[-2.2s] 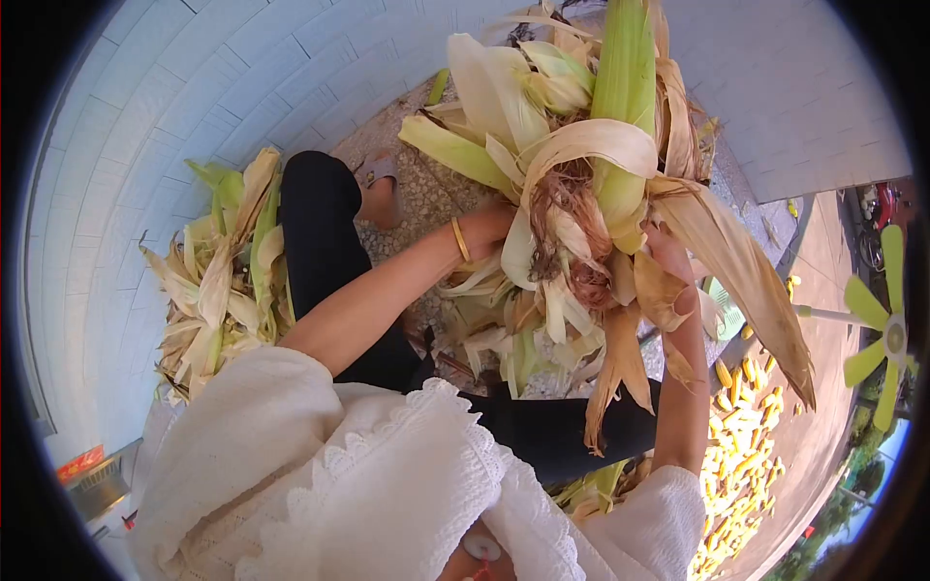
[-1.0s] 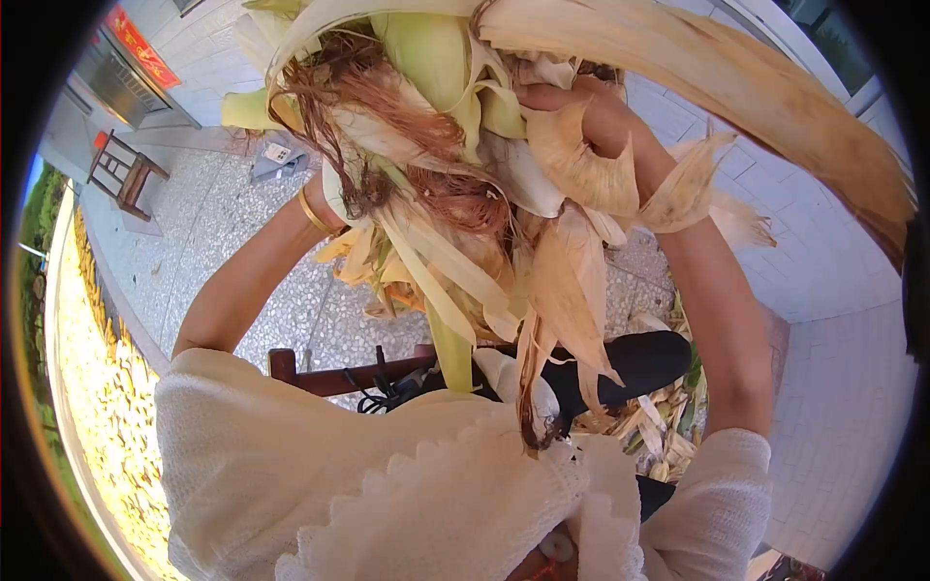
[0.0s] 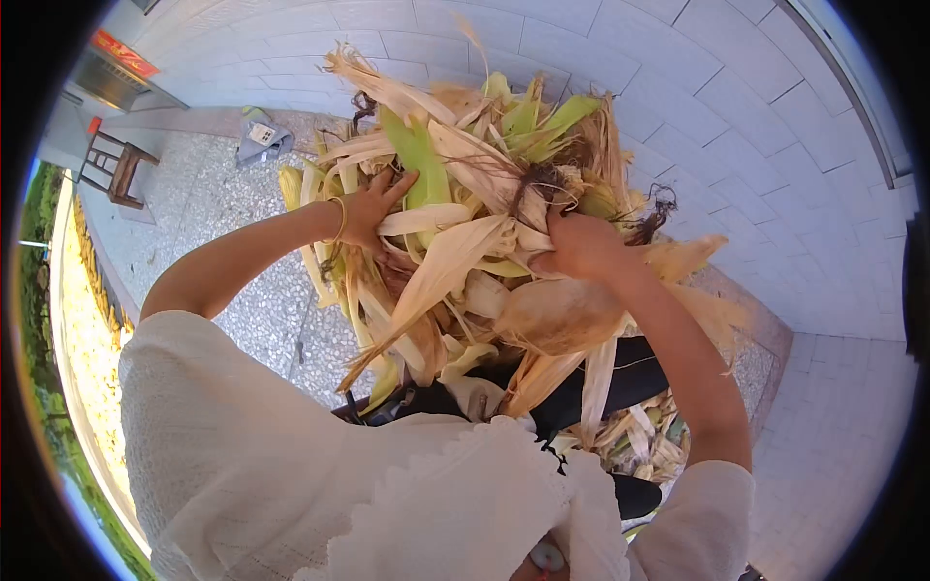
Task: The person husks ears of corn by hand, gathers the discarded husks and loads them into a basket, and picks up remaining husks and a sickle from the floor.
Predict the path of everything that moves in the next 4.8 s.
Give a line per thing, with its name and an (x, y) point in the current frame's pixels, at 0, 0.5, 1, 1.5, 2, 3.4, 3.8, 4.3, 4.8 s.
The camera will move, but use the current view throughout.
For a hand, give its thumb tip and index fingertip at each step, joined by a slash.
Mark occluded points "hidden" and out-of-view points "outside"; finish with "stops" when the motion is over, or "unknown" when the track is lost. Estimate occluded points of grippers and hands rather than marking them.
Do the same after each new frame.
large bundle of corn husks with brown silk: (465, 240) (461, 217) (460, 224) (447, 226) (494, 220) (540, 169) stops
bundle of pale green and tan corn husks: hidden hidden hidden hidden hidden (661, 421) (620, 436) (689, 408) (687, 375)
left hand: (375, 259)/(415, 170) (390, 252)/(402, 206) (395, 236)/(393, 213) (380, 189)/(398, 125) (440, 224)/(468, 168) (613, 424)/(618, 401) (598, 435)/(598, 414) (710, 413)/(711, 405) (690, 337)/(689, 325)
right hand: (536, 264)/(557, 226) (500, 246)/(512, 216) (497, 224)/(512, 198) (550, 251)/(555, 210) (545, 278)/(553, 253) (573, 445)/(568, 451) (585, 427)/(581, 423) (679, 472)/(672, 471) (630, 499)/(623, 503)

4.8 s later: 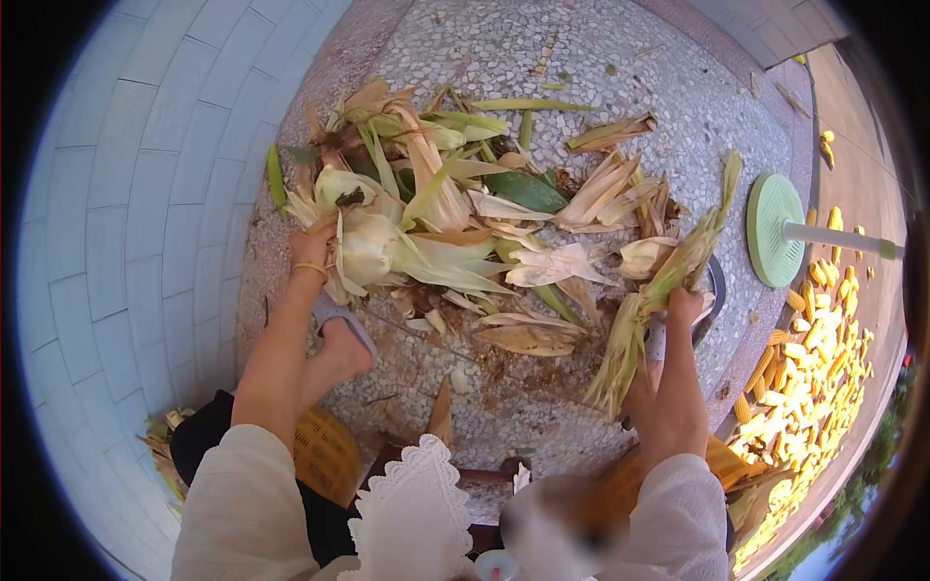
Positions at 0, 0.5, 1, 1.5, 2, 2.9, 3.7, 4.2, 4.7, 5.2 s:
bundle of pale green and tan corn husks: (407, 218) (446, 206) (485, 263) (42, 357) outside (253, 518) (245, 501) (208, 505) stops
small bundle of green and brown corn husks: hidden hidden hidden hidden hidden hidden hidden (449, 197) (449, 197) (566, 225)
left hand: (336, 225)/(323, 218) (357, 229)/(350, 230) (419, 300)/(417, 266) unknown
right hand: (675, 287)/(680, 291) (514, 151)/(513, 144) (447, 289)/(450, 273) unknown

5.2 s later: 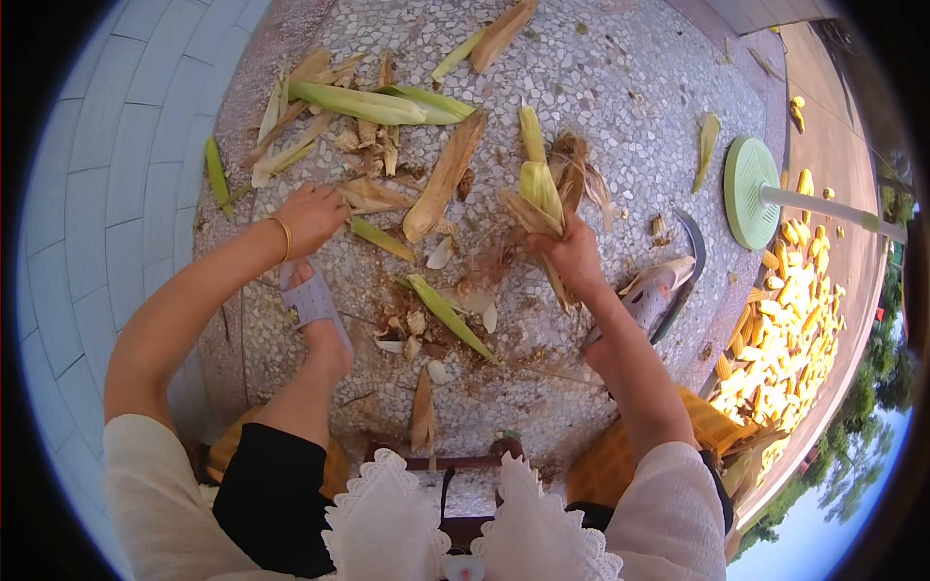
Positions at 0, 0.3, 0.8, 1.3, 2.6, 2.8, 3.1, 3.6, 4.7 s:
small bundle of green and brown corn husks: (541, 196) (525, 147) (385, 105) (376, 98) (403, 129) (64, 227) hidden outside (251, 579)
left hand: (323, 240)/(340, 217) (350, 222)/(373, 194) (308, 133)/(318, 129) (293, 136)/(293, 79) (290, 145)/(314, 97) unknown
right hand: (533, 242)/(540, 224) (519, 180)/(532, 167) (434, 128)/(437, 69) (476, 69)/(464, 51) (351, 201)/(368, 153) unknown

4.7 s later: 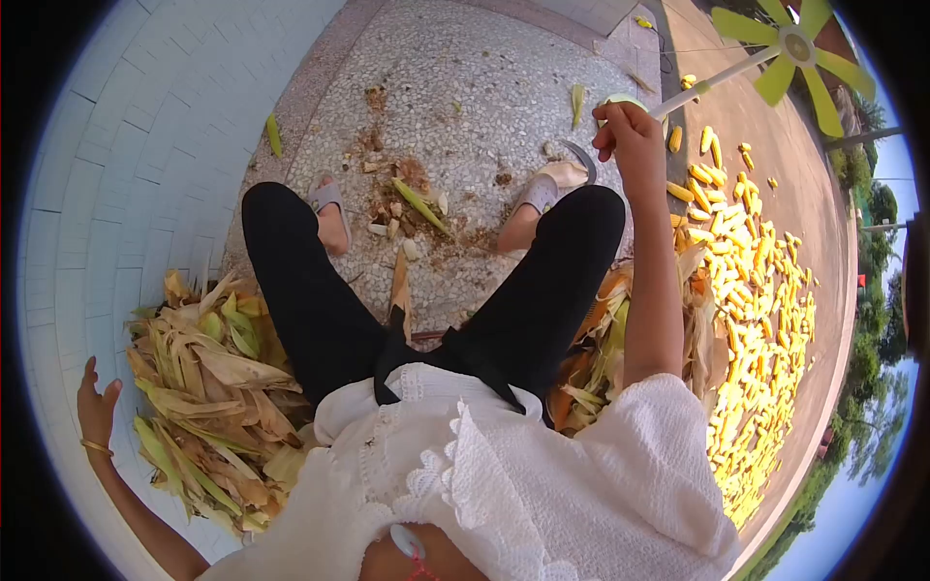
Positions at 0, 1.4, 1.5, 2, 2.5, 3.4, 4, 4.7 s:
handful of corn husk scraps: (418, 203) (571, 113) (565, 108) (524, 145) (422, 228) (470, 138) (159, 147) (185, 440)
narrow bright green husk leaf: (273, 135) (273, 135) (273, 135) (273, 135) (273, 135) (288, 117) (142, 75) (150, 438)
left hand: (112, 387)/(91, 357) (416, 194)/(420, 189) (407, 178)/(407, 172) (400, 262)/(387, 260) (374, 204)/(366, 202) (286, 133)/(277, 135) (126, 143)/(142, 132) (195, 465)/(169, 464)
right hand: (608, 108)/(594, 117) (569, 111)/(574, 114) (561, 116)/(567, 115) (516, 148)/(518, 145) (450, 188)/(443, 183) (470, 142)/(469, 135) (135, 164)/(134, 149) (233, 335)/(225, 327)

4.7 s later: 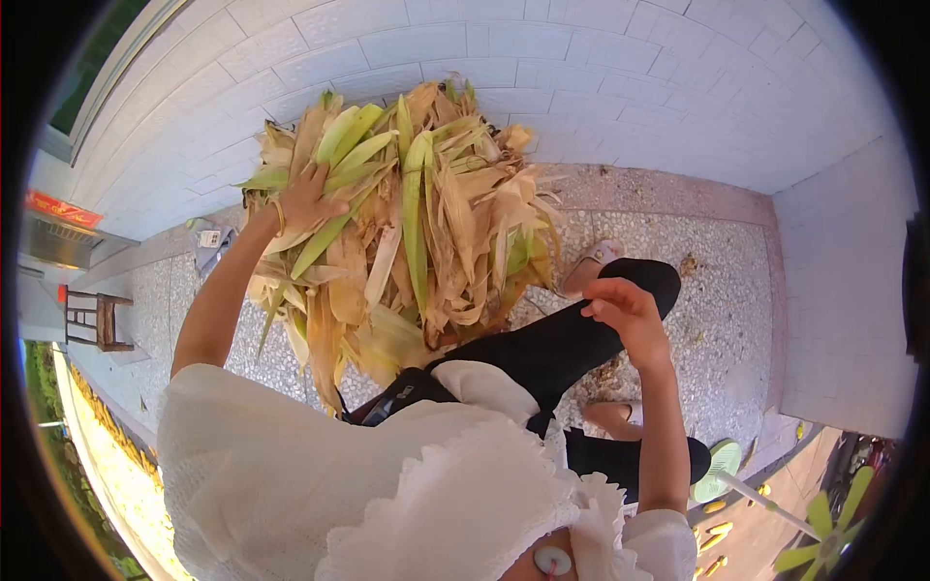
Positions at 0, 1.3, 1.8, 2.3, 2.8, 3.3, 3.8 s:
sickle: (679, 452) (679, 452) (679, 452) (684, 448) (769, 416) (820, 448) (835, 468)
left hand: (346, 210)/(322, 162) (586, 300)/(566, 274) (628, 310)/(602, 305) (623, 309)/(604, 312) (536, 349)/(499, 338) (613, 306)/(586, 304) (669, 156)/(659, 163)
right hand: (597, 303)/(592, 285) (653, 374)/(654, 367) (620, 469)/(618, 477) (632, 445)/(626, 451) (728, 470)/(723, 476) (792, 486)/(786, 493) (819, 472)/(815, 477)

